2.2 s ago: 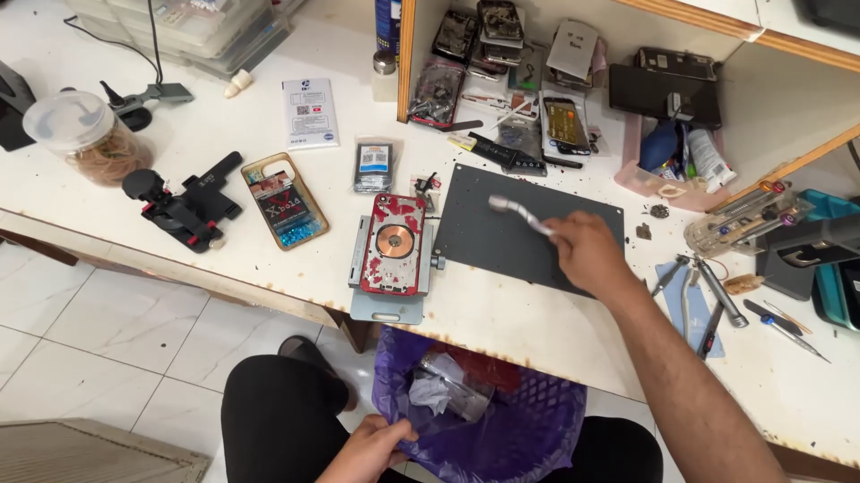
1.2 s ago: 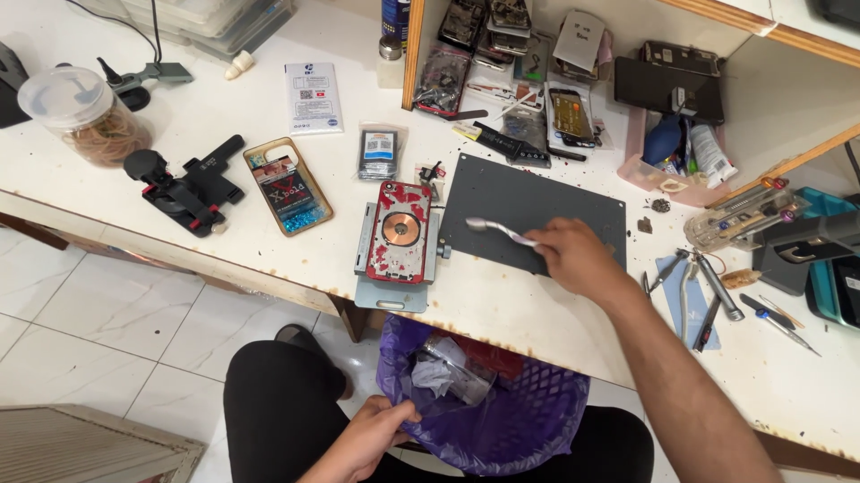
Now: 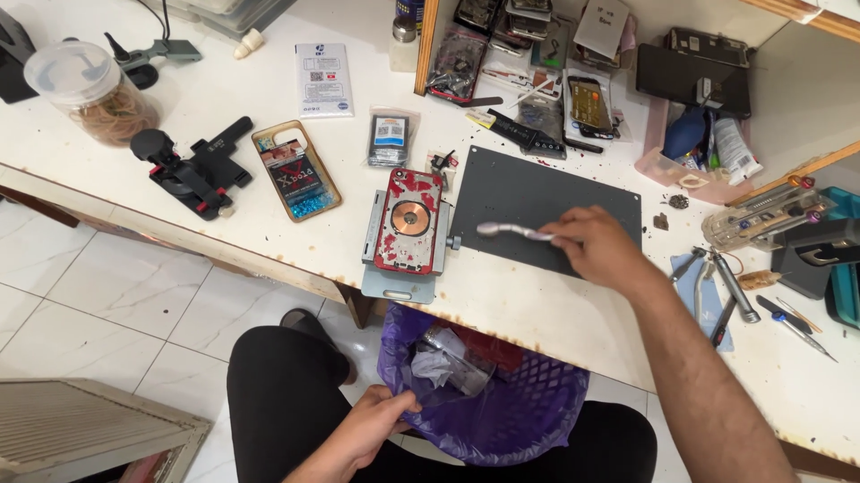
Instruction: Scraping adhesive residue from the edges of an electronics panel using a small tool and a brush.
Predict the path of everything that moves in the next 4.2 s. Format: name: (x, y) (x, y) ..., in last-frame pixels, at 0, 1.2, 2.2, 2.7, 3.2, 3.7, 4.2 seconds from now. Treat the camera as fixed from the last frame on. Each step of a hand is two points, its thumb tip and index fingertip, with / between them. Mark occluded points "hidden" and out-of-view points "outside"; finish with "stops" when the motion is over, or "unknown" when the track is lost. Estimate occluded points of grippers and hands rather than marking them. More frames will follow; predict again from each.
white and purple toothbrush: (529, 233) (546, 227) (547, 193) (538, 237) (548, 248) (545, 261) (532, 276)
right hand: (557, 240)/(536, 232) (568, 248)/(553, 230) (565, 210)/(554, 194) (565, 253)/(548, 238) (575, 272)/(561, 254) (565, 283)/(555, 263) (558, 302)/(542, 282)

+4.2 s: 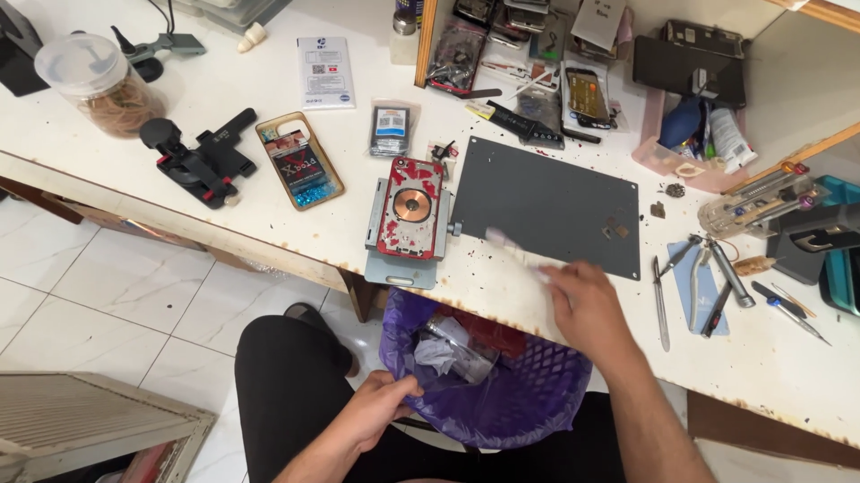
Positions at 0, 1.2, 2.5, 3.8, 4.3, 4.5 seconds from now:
white and purple toothbrush: (529, 263) (525, 254) (516, 265) (545, 277) (531, 304) (526, 312)
right hand: (555, 288)/(539, 269) (553, 274)/(537, 256) (542, 279)/(526, 264) (571, 297)/(550, 279) (557, 321)/(539, 303) (553, 327)/(534, 309)

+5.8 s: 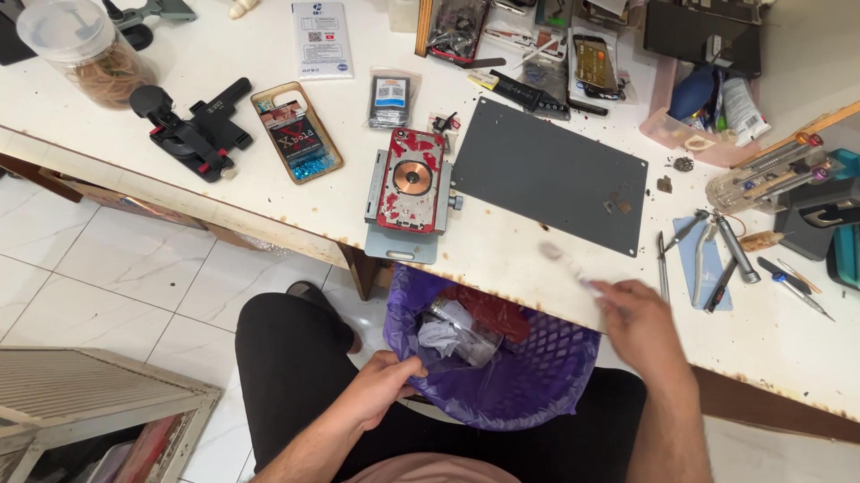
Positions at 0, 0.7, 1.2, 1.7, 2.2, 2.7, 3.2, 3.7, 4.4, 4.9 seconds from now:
white and purple toothbrush: (580, 278) (571, 287) (595, 305) (567, 319) (594, 253) (588, 243) (581, 272) (578, 299) (632, 294) (599, 303)
right hand: (601, 304)/(589, 281) (593, 314)/(584, 290) (614, 339)/(596, 316) (593, 348)/(573, 321) (611, 279)/(603, 259) (607, 269)/(595, 249) (603, 298)/(592, 277) (599, 331)/(588, 305) (646, 327)/(643, 303) (612, 335)/(607, 307)

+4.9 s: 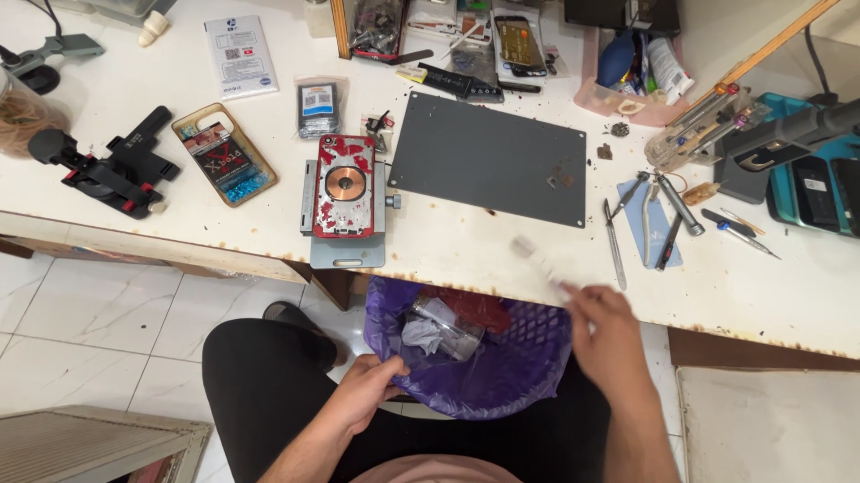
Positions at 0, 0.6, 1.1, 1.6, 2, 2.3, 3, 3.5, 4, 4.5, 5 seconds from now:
white and purple toothbrush: (554, 279) (621, 269) (533, 336) (583, 303) (588, 302) (605, 284) (642, 216) (639, 220) (633, 205) (627, 216) (627, 216)
purple waste basket with liner: (466, 346) (468, 347) (472, 345) (472, 345) (462, 335) (457, 325) (451, 338) (456, 335) (461, 327) (465, 318) (473, 304)
left hand: (405, 362)/(404, 372) (404, 362)/(400, 370) (410, 358)/(403, 361) (410, 359)/(405, 365) (408, 349)/(404, 352) (407, 331)/(409, 333) (408, 336)/(401, 347) (415, 336)/(414, 340) (444, 333)/(441, 329) (444, 347)/(443, 345) (362, 317)/(354, 323)
right hand: (570, 308)/(562, 282) (640, 301)/(636, 279) (559, 363)/(544, 338) (594, 335)/(595, 315) (598, 329)/(601, 311) (616, 308)/(615, 289) (655, 240)/(658, 222) (650, 246)/(653, 230) (639, 221)/(644, 210) (559, 224)/(570, 202) (542, 211)/(541, 201)

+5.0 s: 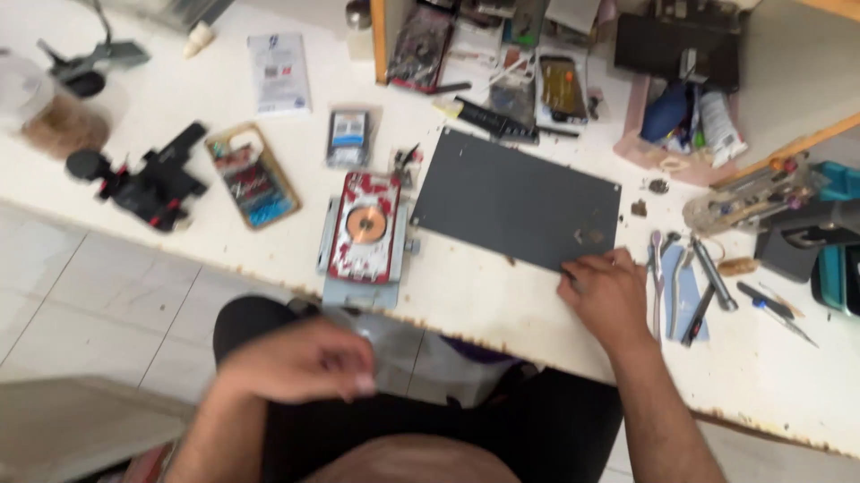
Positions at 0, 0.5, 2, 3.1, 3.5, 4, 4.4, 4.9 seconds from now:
red phone clamped in metal holder: (365, 232) (365, 232) (517, 245) stops
slim metal scalpel: (635, 317) (635, 317) (635, 317) (635, 317) (635, 317) (629, 312) (637, 303) (570, 296)
left hand: (371, 389)/(363, 389) (310, 239)/(325, 237) (488, 231)/(490, 229) (460, 244)/(460, 244) (429, 301)/(434, 287) (481, 326)/(477, 312) (485, 258)/(474, 247) (485, 258)/(484, 250)
right hand: (566, 279)/(566, 268) (580, 286)/(572, 275) (560, 266)/(553, 254) (641, 305)/(641, 306) (739, 358)/(761, 347) (627, 328)/(638, 316) (638, 332)/(643, 321) (586, 317)/(571, 304)

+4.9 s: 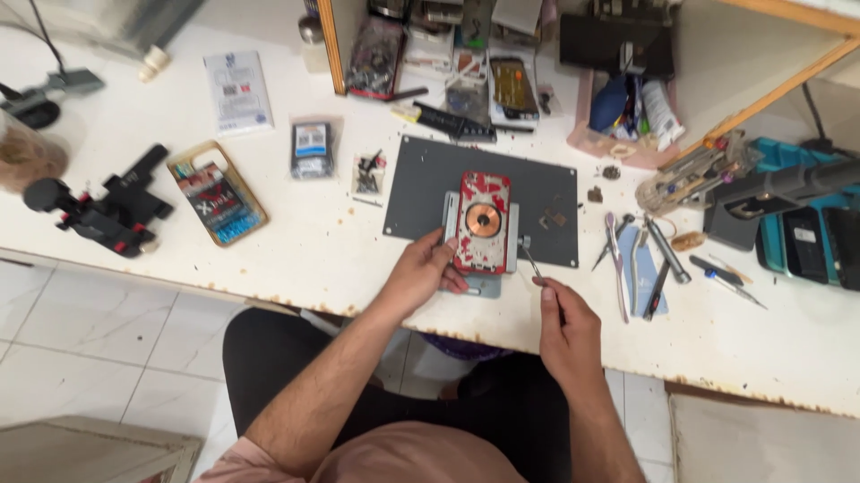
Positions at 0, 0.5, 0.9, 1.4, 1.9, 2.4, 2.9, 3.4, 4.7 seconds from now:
slim metal scalpel: (536, 270) (556, 271) (558, 266) (527, 264) (492, 277) stops
left hand: (451, 241)/(451, 235) (458, 238)/(441, 225) (460, 238)/(443, 219) (454, 240)/(447, 229) (451, 240)/(449, 231) (437, 259)/(442, 252) (469, 317)/(462, 286) (485, 322)/(464, 292) (495, 325)/(466, 294)
right hand: (551, 287)/(537, 277) (559, 294)/(558, 278) (560, 288)/(557, 271) (534, 283)/(531, 270) (505, 294)/(498, 278) (504, 290)/(497, 274) (505, 287)/(500, 272) (499, 288)/(492, 274) (508, 292)/(499, 276)

